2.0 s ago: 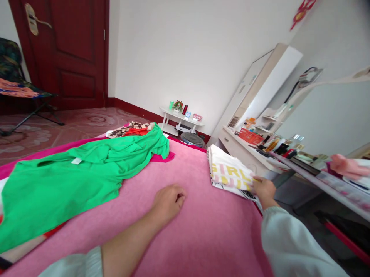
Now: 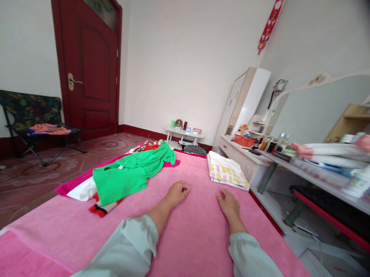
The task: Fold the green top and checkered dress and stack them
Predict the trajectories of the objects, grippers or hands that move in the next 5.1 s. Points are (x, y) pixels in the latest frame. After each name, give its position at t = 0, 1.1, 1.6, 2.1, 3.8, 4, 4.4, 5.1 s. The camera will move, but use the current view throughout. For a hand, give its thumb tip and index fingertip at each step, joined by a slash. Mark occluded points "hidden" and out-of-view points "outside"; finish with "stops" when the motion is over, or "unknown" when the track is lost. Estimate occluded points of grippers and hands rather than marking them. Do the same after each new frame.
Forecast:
green top: (131, 171) (131, 171) (128, 172) (163, 185) (181, 184) (186, 163) (191, 168) (196, 173)
left hand: (187, 191)/(191, 192) (150, 167)/(148, 160) (148, 161)/(147, 158) (211, 195)/(218, 183) (157, 154)/(154, 150) (156, 144)/(153, 142) unknown

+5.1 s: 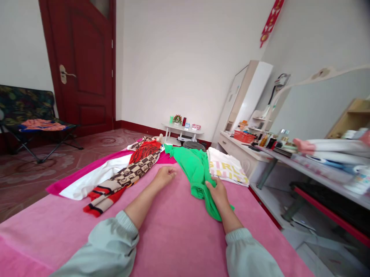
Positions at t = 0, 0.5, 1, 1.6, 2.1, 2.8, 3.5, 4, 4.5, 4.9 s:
green top: (197, 171) (197, 170) (198, 166) (193, 185) (188, 188) (185, 185) (185, 187) (188, 202) (190, 200) (191, 199)
left hand: (177, 176)/(177, 176) (199, 197)/(197, 189) (189, 172)/(190, 173) (182, 188)/(176, 190) (163, 180)/(165, 177) (150, 165)/(149, 163) (149, 183)/(156, 184) (182, 186)/(181, 181) (191, 182)/(187, 173) (191, 181)/(187, 173)
right hand: (206, 184)/(210, 181) (207, 173)/(206, 171) (220, 166)/(224, 156) (224, 192)/(223, 191) (207, 191)/(211, 183) (221, 193)/(218, 188) (225, 201)/(218, 193) (221, 200)/(225, 205) (207, 166)/(206, 163) (207, 159)/(207, 158)

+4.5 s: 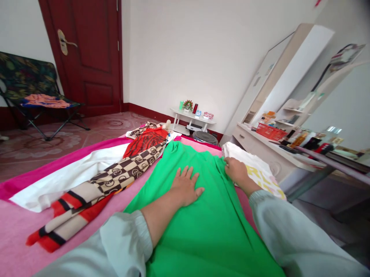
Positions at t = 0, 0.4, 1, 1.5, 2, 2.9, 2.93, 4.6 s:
green top: (199, 208) (202, 206) (196, 208) (195, 210) (205, 214) (197, 201) (197, 202) (195, 236)
right hand: (226, 166)/(225, 161) (226, 157)/(226, 154) (206, 154)/(205, 150) (198, 158)/(199, 151) (243, 219)/(236, 206) outside outside unknown

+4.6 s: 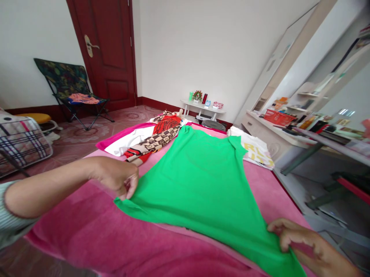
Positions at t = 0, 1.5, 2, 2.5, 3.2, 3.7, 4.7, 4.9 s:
green top: (202, 189) (199, 179) (199, 179) (199, 179) (192, 175) (200, 176) (193, 178) (193, 179)
right hand: (294, 244)/(291, 251) (220, 169)/(218, 162) (209, 147)/(211, 144) (203, 140)/(205, 138) (182, 132)/(184, 132) unknown

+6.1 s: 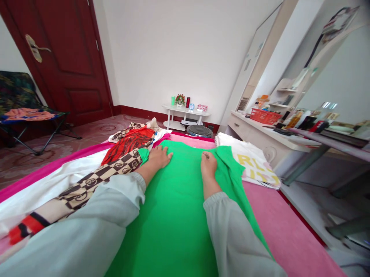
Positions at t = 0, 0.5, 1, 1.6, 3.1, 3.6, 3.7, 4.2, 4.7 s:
green top: (182, 204) (182, 204) (182, 204) (182, 204) (182, 204) (177, 207) (178, 208) (182, 212) (184, 221)
left hand: (173, 152)/(168, 147) (181, 156)/(178, 149) (175, 166)/(171, 157) (163, 184)/(162, 171) (161, 177)/(159, 165) (155, 161)/(151, 155) (155, 158)/(152, 153) (169, 196)/(168, 181) outside/(88, 275)
right hand: (205, 155)/(204, 152) (197, 158)/(201, 152) (195, 160)/(201, 155) (197, 188)/(205, 172) (180, 178)/(181, 168) (184, 178)/(182, 171) (184, 178)/(181, 171) (191, 169)/(195, 159) (189, 171)/(187, 164)

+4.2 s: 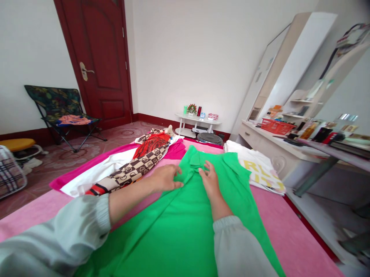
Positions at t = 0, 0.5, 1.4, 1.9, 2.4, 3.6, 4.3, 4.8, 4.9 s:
green top: (191, 212) (192, 219) (206, 217) (214, 209) (218, 208) (225, 213) (227, 215) (220, 224) (217, 226)
left hand: (183, 186)/(182, 175) (142, 226)/(134, 221) (206, 180)/(203, 170) (206, 182)/(202, 168) (207, 182)/(202, 170) (208, 186)/(210, 178) (207, 186)/(209, 178) (207, 181)/(206, 166) (206, 177)/(203, 162)
right hand: (200, 168)/(205, 161) (199, 171)/(197, 165) (209, 168)/(210, 164) (208, 162)/(210, 156) (211, 156)/(214, 154) (218, 164)/(217, 162) (241, 175)/(242, 171) unknown

